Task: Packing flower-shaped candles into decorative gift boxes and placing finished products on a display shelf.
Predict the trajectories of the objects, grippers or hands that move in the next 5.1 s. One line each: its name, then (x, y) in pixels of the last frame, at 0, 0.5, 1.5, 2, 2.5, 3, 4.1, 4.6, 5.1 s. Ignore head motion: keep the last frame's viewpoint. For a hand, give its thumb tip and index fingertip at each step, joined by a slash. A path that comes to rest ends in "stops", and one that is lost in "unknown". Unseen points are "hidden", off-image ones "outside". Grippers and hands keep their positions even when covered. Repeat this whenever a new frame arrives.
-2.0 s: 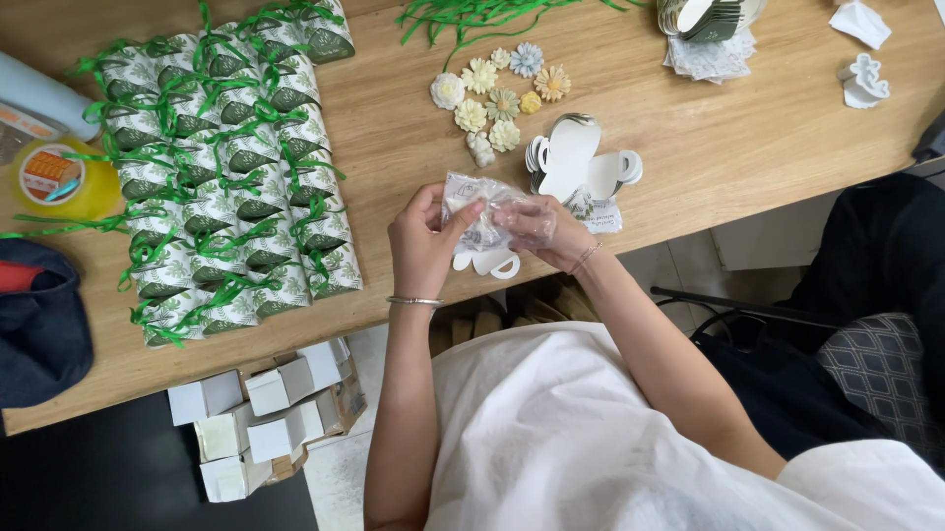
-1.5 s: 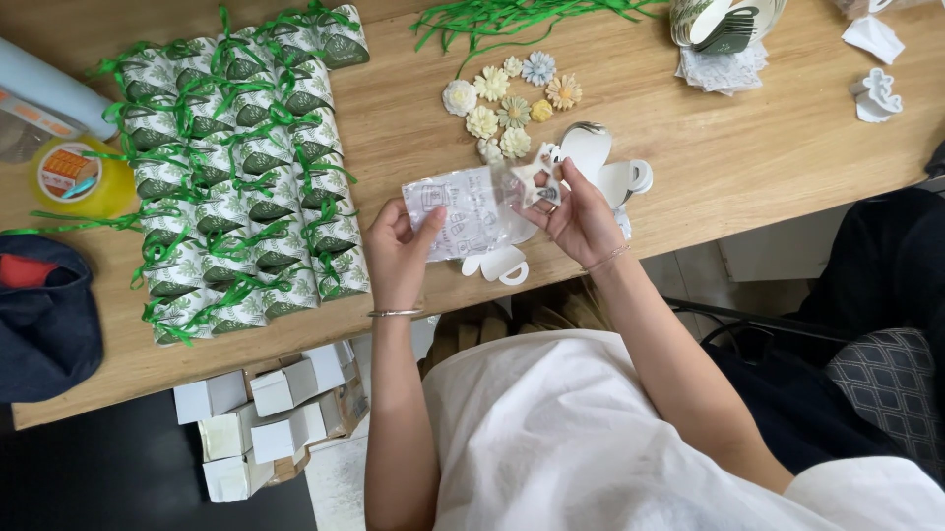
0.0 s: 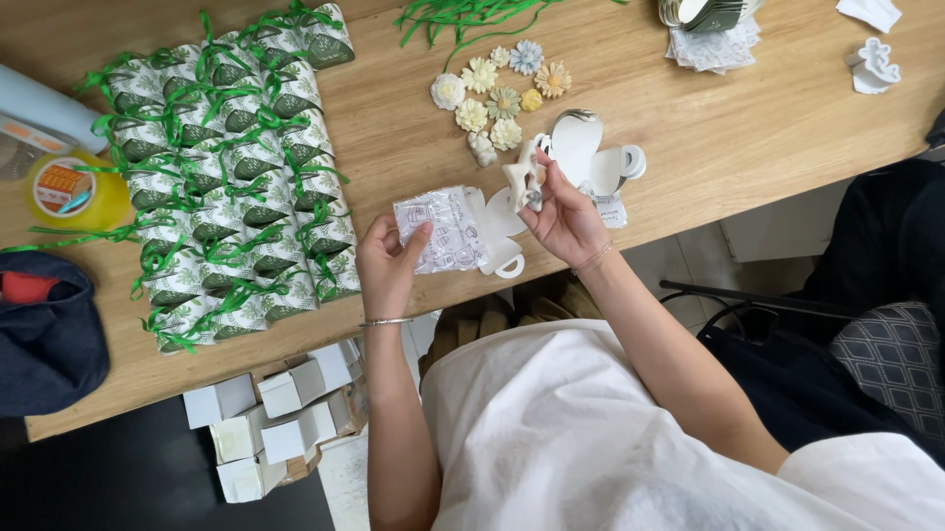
white star-shaped candle: (524, 177) (563, 206) (537, 165) (552, 150) (548, 160) (549, 148) (552, 139) (560, 129) (560, 129)
printed plastic sachet: (440, 230) (442, 230) (444, 230) (445, 230) (447, 230) (444, 232) (422, 233) (425, 209) (480, 242)
left hand: (427, 226)/(417, 220) (427, 227)/(418, 221) (430, 225)/(420, 219) (431, 229)/(421, 224) (432, 228)/(422, 225) (430, 231)/(420, 226) (410, 240)/(404, 237) (410, 228)/(409, 220) (442, 237)/(442, 244)
right hand: (559, 167)/(533, 155) (559, 164)/(540, 160) (576, 147)/(541, 138) (594, 141)/(566, 129) (573, 153)/(546, 155) (572, 149)/(546, 146) (567, 137)/(563, 128) (474, 187)/(484, 153) (502, 244)/(496, 227)

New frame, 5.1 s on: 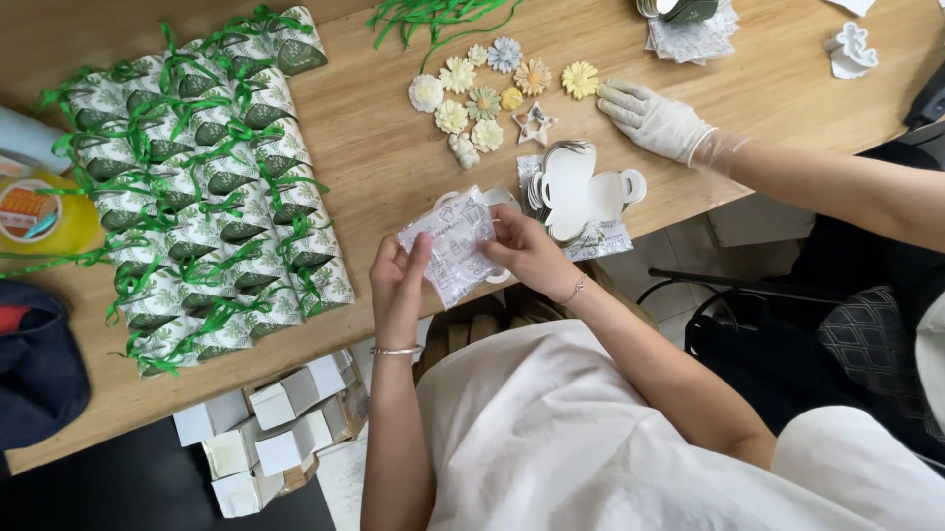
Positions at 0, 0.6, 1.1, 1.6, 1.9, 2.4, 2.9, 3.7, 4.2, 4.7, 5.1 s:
printed plastic sachet: (456, 245) (428, 241) (456, 233) (488, 264) (507, 268) (673, 233) (640, 248) (603, 237) hidden hidden hidden
single unfolded petal-shaped gift box: (496, 207) (496, 207) (496, 207) (496, 207) (496, 207) (496, 207) (496, 207) (496, 207) (486, 240) (550, 186) (579, 193)
left hand: (420, 240)/(421, 246) (376, 225)/(380, 239) (382, 222)/(346, 213) (475, 257)/(462, 255) (457, 225)/(453, 254) (587, 257)/(578, 213) (586, 231)/(566, 223) (596, 268)/(572, 216) (445, 269)/(441, 250) (523, 242)/(510, 213) (557, 265)/(539, 223)
right hand: (480, 245)/(474, 228) (507, 221)/(495, 207) (494, 249)/(491, 237) (484, 267)/(489, 220) (516, 221)/(516, 227) (697, 205)/(693, 218) (649, 220)/(653, 226) (673, 192)/(656, 189) (531, 299)/(483, 243) (570, 219)/(548, 195) (609, 209)/(593, 197)

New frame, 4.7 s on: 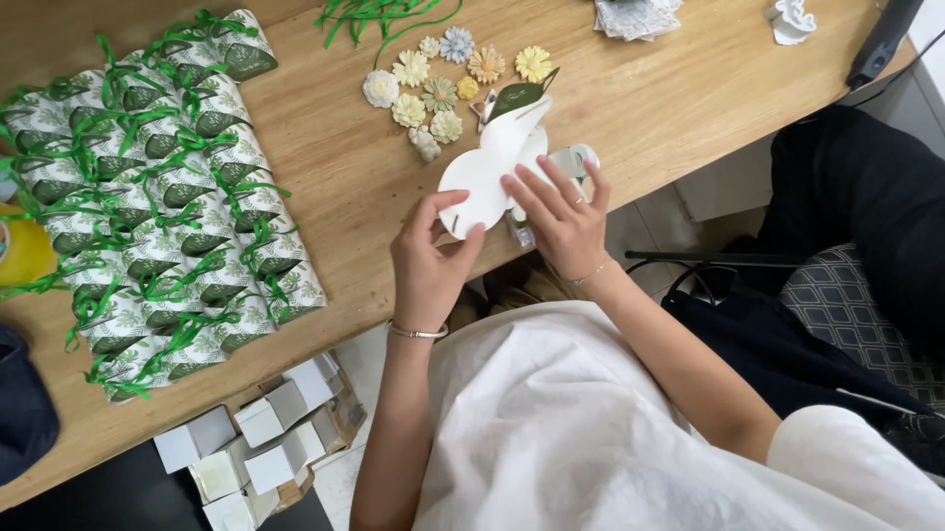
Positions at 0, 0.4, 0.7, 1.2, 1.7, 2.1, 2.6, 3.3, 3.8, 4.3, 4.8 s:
single unfolded petal-shaped gift box: (498, 162) (535, 172) (527, 166) (531, 172) hidden hidden hidden hidden hidden hidden hidden
stack of unfolded petal-shaped gift boxes: (558, 174) (558, 174) (535, 178) (536, 180) (541, 175) (538, 161) (549, 137) (539, 70) (496, 103) (559, 103) (544, 78)
stack of printed plastic sachets: (559, 216) (559, 216) (559, 216) (559, 216) (559, 216) (549, 202) (573, 148) (704, 4) outside (695, 37) (708, 28)
left hand: (482, 225)/(467, 197) (524, 248)/(504, 208) (522, 221)/(477, 191) (526, 217)/(475, 186) (522, 205)/(490, 177) (527, 198)/(508, 200) (531, 184)/(528, 188) (511, 109)/(523, 111) (471, 156)/(481, 150) (529, 143)/(536, 138) (533, 132)/(542, 123)
right hand: (530, 199)/(505, 176) (572, 190)/(556, 178) (572, 199)/(566, 175) (574, 208)/(540, 175) (560, 191)/(608, 165) (553, 191)/(573, 187) (553, 174)/(560, 163) (661, 104)/(669, 101) (641, 110)/(676, 38) (642, 113)/(671, 93) (690, 88)/(692, 81)

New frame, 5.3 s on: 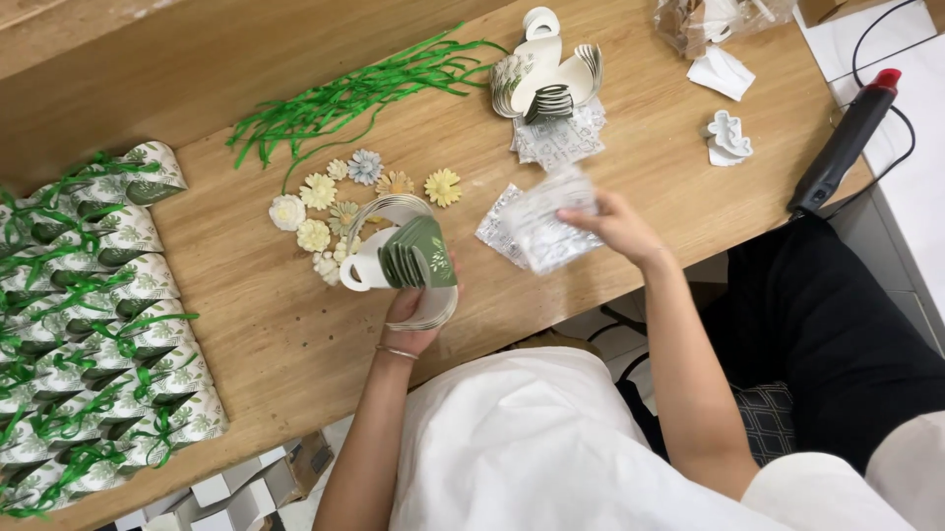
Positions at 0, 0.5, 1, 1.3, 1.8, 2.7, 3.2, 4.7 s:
stack of unfolded petal-shaped gift boxes: (400, 258) (398, 275) (414, 270) (420, 270) (426, 263) (544, 190) (537, 198) (537, 198)
stack of printed plastic sachets: (548, 221) (505, 235) (558, 201) (584, 216) (555, 182) (570, 140) stops
pale yellow daisy candle: (443, 186) (443, 186) (443, 186) (443, 186) (443, 186) (443, 186) (443, 186) (327, 335)
left hand: (422, 285)/(439, 256) (418, 299)/(424, 285) (418, 282)/(433, 273) (424, 281)/(437, 276) (426, 277)/(440, 270) (524, 213)/(522, 221) (491, 288)/(451, 253) (305, 338)/(346, 315)
right hand: (561, 216)/(557, 208) (508, 232)/(520, 207) (555, 216)/(559, 206) (583, 225)/(592, 209) (578, 169)/(605, 152) (621, 243)/(628, 229) (598, 243)/(606, 229) (344, 357)/(369, 295)

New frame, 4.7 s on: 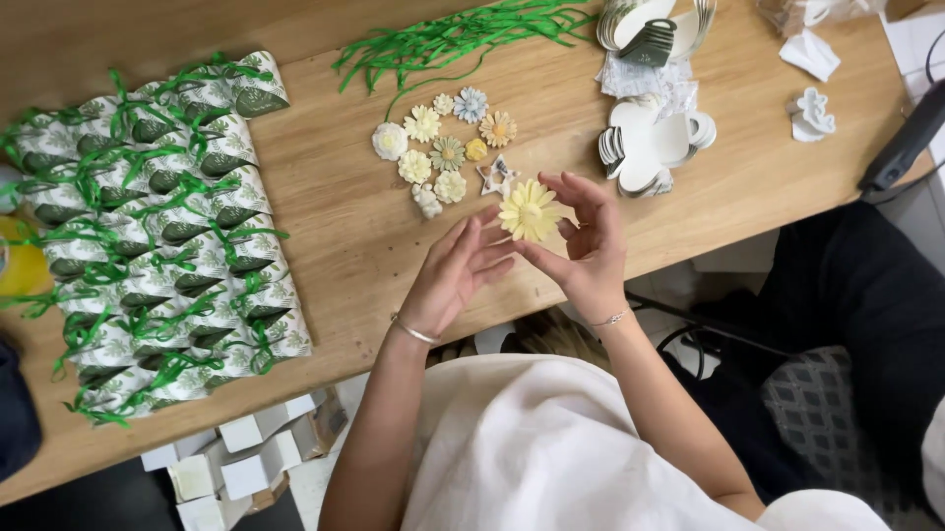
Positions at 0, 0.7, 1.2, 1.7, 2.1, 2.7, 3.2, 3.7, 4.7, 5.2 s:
pale yellow daisy candle: (529, 211) (541, 248) (647, 340) outside outside outside outside outside outside outside
left hand: (477, 225)/(503, 215) (526, 246)/(542, 234) (627, 345)/(642, 329) outside outside outside outside outside outside outside
right hand: (522, 244)/(568, 178) (586, 269)/(577, 240) (655, 367)/(659, 335) outside outside outside outside outside outside outside

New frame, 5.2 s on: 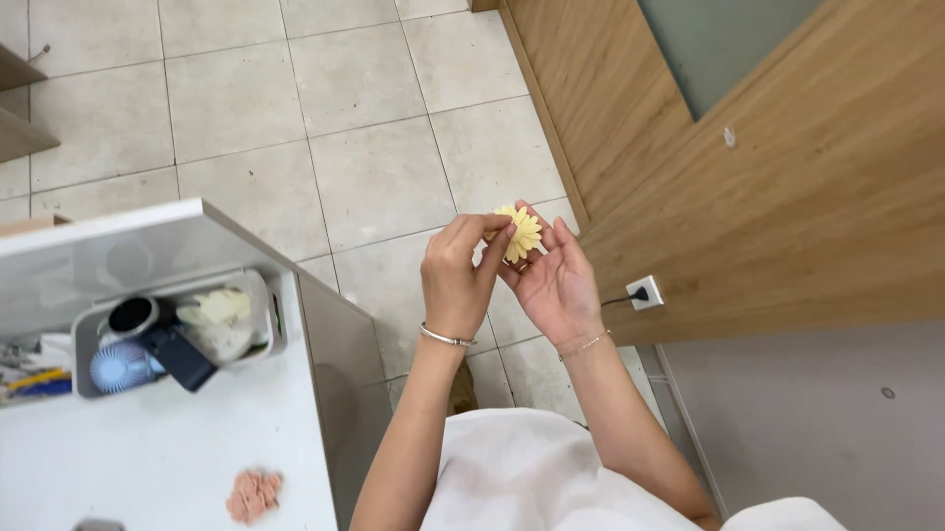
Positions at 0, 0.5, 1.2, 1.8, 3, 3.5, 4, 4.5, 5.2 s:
pale yellow daisy candle: (517, 233) outside outside outside outside outside outside outside outside
left hand: (515, 230)/(505, 221) outside outside outside outside outside outside outside outside
right hand: (562, 219)/(520, 202) outside outside outside outside outside outside outside outside

